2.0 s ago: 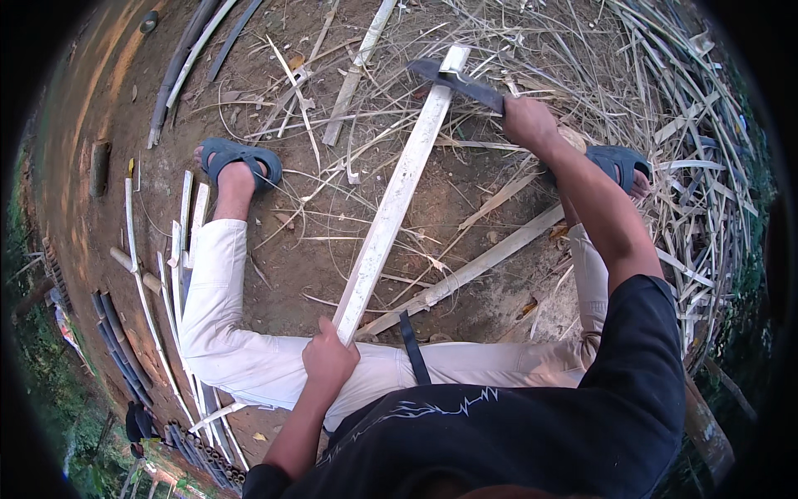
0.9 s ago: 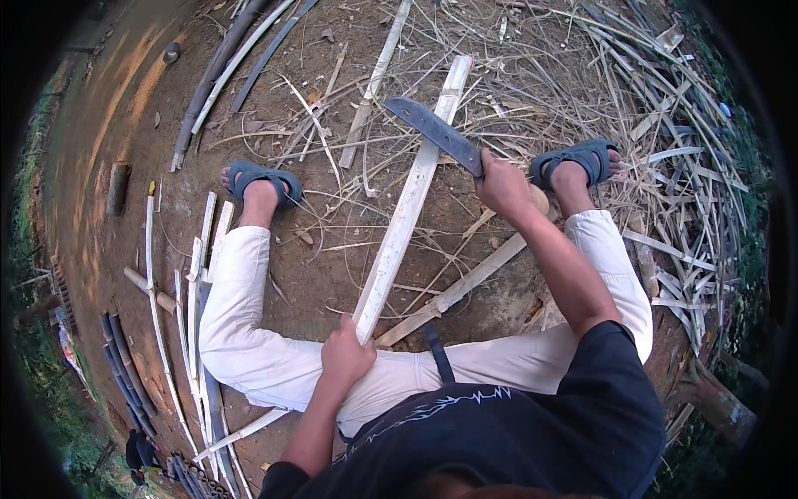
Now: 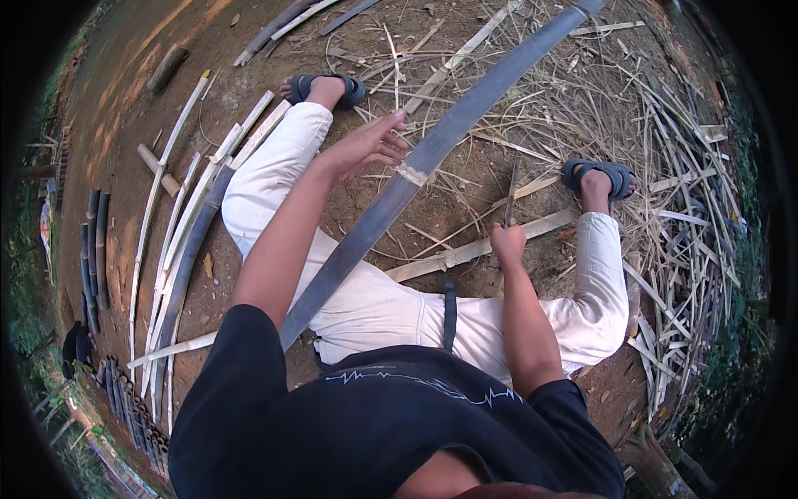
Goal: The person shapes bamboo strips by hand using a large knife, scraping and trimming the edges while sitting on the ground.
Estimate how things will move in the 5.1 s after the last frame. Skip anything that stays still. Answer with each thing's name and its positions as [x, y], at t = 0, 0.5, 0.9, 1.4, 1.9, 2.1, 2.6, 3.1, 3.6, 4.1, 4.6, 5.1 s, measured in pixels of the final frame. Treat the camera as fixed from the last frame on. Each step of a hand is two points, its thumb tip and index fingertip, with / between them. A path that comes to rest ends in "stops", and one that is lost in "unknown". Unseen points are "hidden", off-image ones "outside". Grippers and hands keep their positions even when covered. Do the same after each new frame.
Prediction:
large knife with wooden handle: [510, 207] [520, 198] [462, 186] [447, 186] [499, 124] [466, 175] [450, 204] [535, 94] [510, 126] [605, 66] [631, 73] [622, 68]
long bamboo strip, dark outside and pale inside: [414, 175] [428, 175] [457, 137] [452, 145] [455, 173] [433, 197] [442, 168] [436, 175] [435, 183] [447, 194] [425, 168] [403, 157]
left hand: [398, 120]/[403, 136] [384, 258]/[378, 246] [422, 212]/[415, 194] [415, 214]/[401, 197] [410, 238]/[395, 226] [408, 235]/[396, 226] [408, 227]/[394, 218] [399, 238]/[382, 231] [377, 266]/[361, 263] [342, 304]/[324, 306] [294, 321]/[280, 314] [373, 218]/[367, 209]
right hand: [494, 223]/[501, 233] [504, 212]/[503, 219] [498, 233]/[492, 187] [496, 198]/[470, 156] [529, 163]/[512, 124] [510, 194]/[487, 153] [499, 213]/[466, 173] [555, 136]/[545, 103] [552, 131]/[538, 100] [619, 105]/[612, 73] [630, 91]/[637, 73] [616, 82]/[612, 88]

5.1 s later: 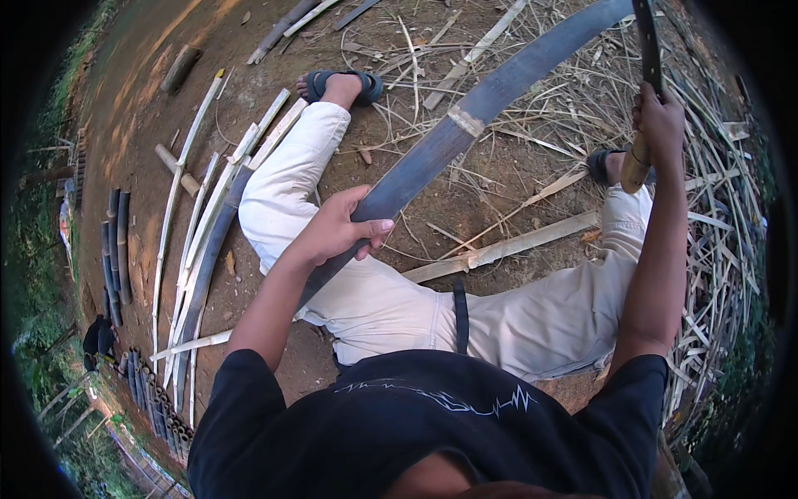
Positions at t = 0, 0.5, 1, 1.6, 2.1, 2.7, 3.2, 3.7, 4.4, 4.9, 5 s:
large knife with wooden handle: [652, 69] [670, 88] [626, 81] [610, 78] [558, 101] [524, 106] [491, 139] [497, 140] [458, 165] [440, 145] [447, 129]
long bamboo strip, dark outside and pale inside: [426, 160] [487, 142] [460, 157] [465, 143] [408, 189] [389, 200] [335, 267] [343, 280] [420, 126] [389, 161] [396, 155]
left hand: [395, 224]/[389, 213] [399, 245]/[396, 241] [435, 214]/[412, 207] [487, 156]/[465, 158] [364, 255]/[318, 214] [360, 251]/[349, 232] [418, 162]/[405, 141] [428, 147]/[416, 128] [401, 159]/[407, 158] [404, 157]/[403, 176] [403, 159]/[401, 177]
right hand: [646, 83]/[642, 88] [649, 81]/[641, 95] [599, 73]/[604, 89] [582, 58]/[587, 66] [567, 48]/[573, 52] [523, 123]/[532, 89] [519, 168]/[510, 131] [516, 163]/[512, 139] [493, 196]/[465, 158] [485, 155]/[454, 122] [487, 136]/[460, 105]

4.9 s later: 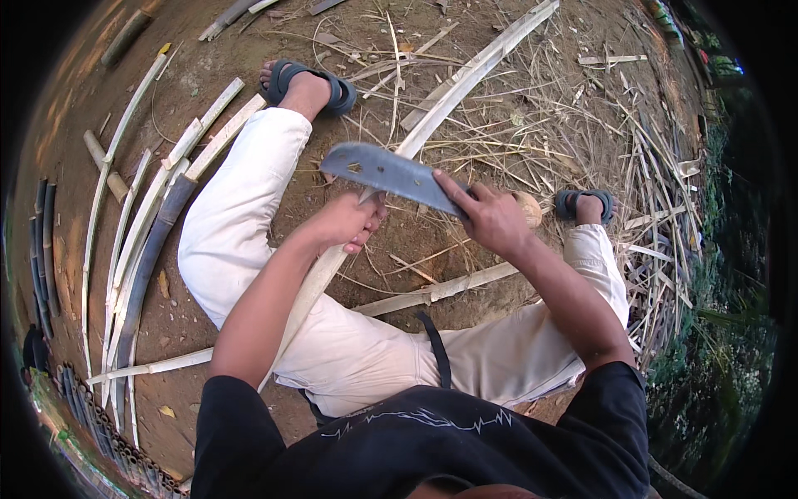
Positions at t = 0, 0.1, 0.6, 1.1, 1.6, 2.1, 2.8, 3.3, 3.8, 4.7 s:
large knife with wooden handle: [421, 185] [430, 166] [522, 73] [507, 171] [481, 227] [481, 227] [475, 214] [494, 216] [454, 238] [486, 197]
long bamboo strip, dark outside and pale inside: [364, 200] [373, 196] [392, 179] [456, 149] [318, 292] [394, 173] [384, 199] [395, 186] [372, 250] [398, 269]
left hand: [383, 197]/[379, 218] [382, 200]/[377, 220] [393, 193]/[387, 213] [419, 203]/[409, 189] [410, 198]/[403, 183] [386, 201]/[379, 191] [317, 323]/[302, 307] [419, 226]/[387, 183] [372, 292]/[370, 286] [334, 385]/[328, 375]
right hand: [469, 202]/[446, 165] [473, 181]/[453, 145] [528, 100]/[524, 73] [491, 188]/[506, 173] [335, 321]/[337, 288] [318, 402]/[304, 360] [462, 243]/[484, 228] [485, 231]/[493, 229] [496, 253]/[514, 227] [499, 230]/[506, 219]

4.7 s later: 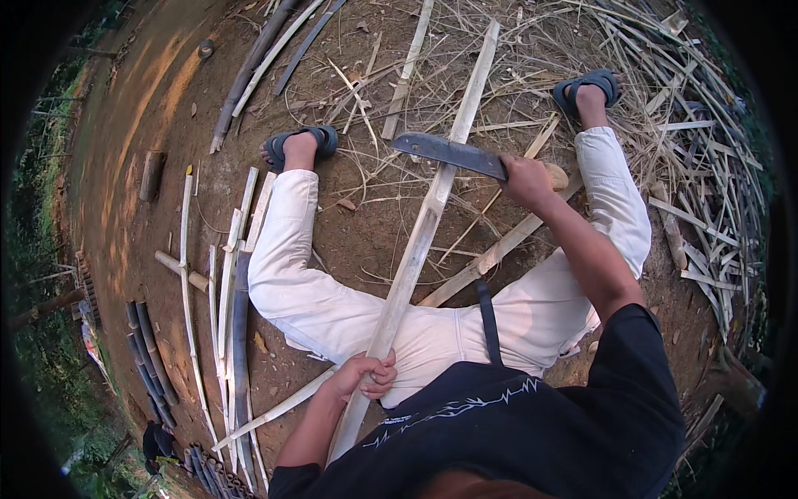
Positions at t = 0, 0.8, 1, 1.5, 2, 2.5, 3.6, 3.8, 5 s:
large knife with wooden handle: [474, 160] [505, 107] [465, 142] [506, 98] [491, 100] [462, 115] [449, 150] [439, 107] [460, 82]
long bamboo strip, dark outside and pale inside: [415, 256] [419, 256] [420, 253] [418, 233] [422, 222] [404, 214] [403, 212] [408, 207] [400, 215]
left hand: [383, 373]/[378, 366] [370, 415]/[367, 408] [366, 426]/[364, 419] [351, 419]/[349, 415] [366, 282]/[339, 283] [397, 261]/[405, 288] [397, 244]/[404, 260] [399, 260]/[403, 270] [389, 286]/[404, 305]
right hand: [500, 182]/[501, 168] [522, 134]/[523, 131] [500, 145]/[502, 140] [524, 112]/[523, 114] [509, 118]/[506, 121] [496, 138]/[495, 126] [502, 124]/[495, 109] [489, 121]/[486, 106] [508, 105]/[503, 84]

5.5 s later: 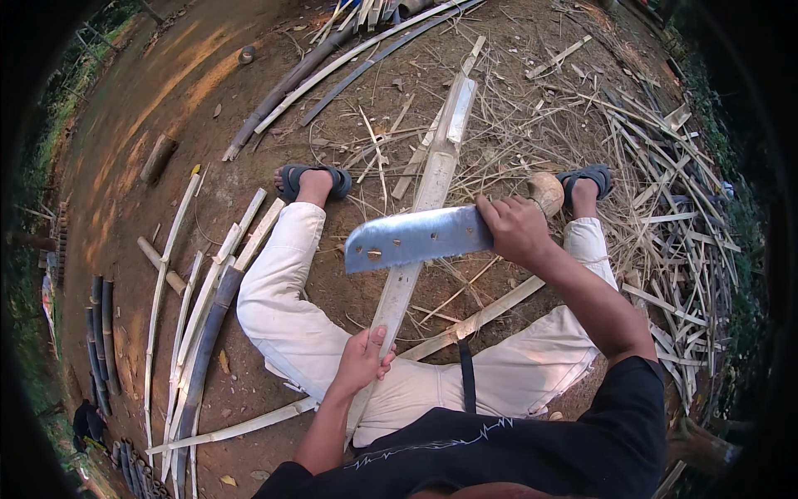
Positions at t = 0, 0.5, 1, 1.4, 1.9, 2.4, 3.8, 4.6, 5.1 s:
large knife with wooden handle: [449, 232] [495, 126] [502, 225] [448, 218] [488, 143] [525, 158] [483, 245] [465, 277] [426, 296]
long bamboo strip, dark outside and pale inside: [403, 277] [405, 274] [386, 252] [405, 267] [412, 259] [406, 237] [384, 263] [405, 261] [404, 261]
left hand: [382, 327]/[389, 347] [377, 348]/[386, 368] [364, 314]/[373, 334] [388, 321]/[389, 339] [388, 332]/[389, 345] [369, 332]/[362, 342] [375, 304]/[389, 307] [397, 258]/[409, 291] [389, 306]/[397, 317]
right hand: [494, 209]/[488, 188] [527, 158]/[528, 146] [493, 251]/[491, 245] [489, 236]/[489, 201] [517, 192]/[519, 169] [515, 189]/[515, 196] [466, 272]/[461, 274] [466, 301]/[470, 293] [471, 307]/[462, 275]

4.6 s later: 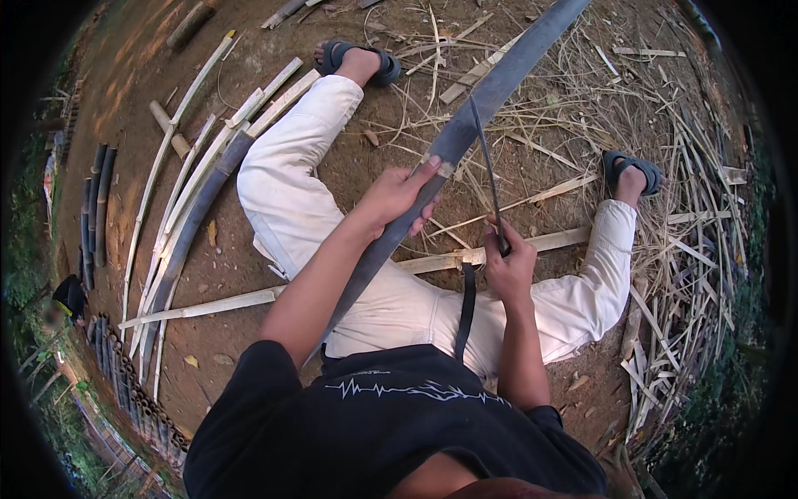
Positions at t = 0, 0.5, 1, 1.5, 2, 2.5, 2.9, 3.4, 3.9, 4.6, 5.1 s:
large knife with wooden handle: [495, 206] [449, 210] [448, 202] [460, 197] [485, 176] [498, 184] [466, 217] [499, 175] [521, 142] [576, 97] [561, 101]
long bamboo strip, dark outside and pale inside: [439, 165] [438, 165] [439, 161] [446, 153] [435, 172] [438, 175] [442, 166] [417, 197] [450, 159] [435, 176] [437, 183]
left hand: [434, 158]/[433, 199] [408, 207]/[412, 223] [410, 213]/[403, 233] [411, 212]/[406, 229] [410, 209]/[407, 228] [410, 212]/[409, 232] [406, 214]/[406, 235] [380, 270]/[371, 271] [484, 144]/[477, 157] [422, 204]/[413, 224] [416, 224]/[404, 242]
right hand: [489, 230]/[493, 223] [493, 238]/[496, 202] [499, 232]/[500, 192] [507, 228]/[511, 189] [514, 227]/[522, 192] [515, 237]/[526, 201] [517, 242]/[522, 205] [544, 194]/[547, 163] [552, 181]/[559, 162] [582, 139]/[586, 130] [585, 140]/[589, 124]

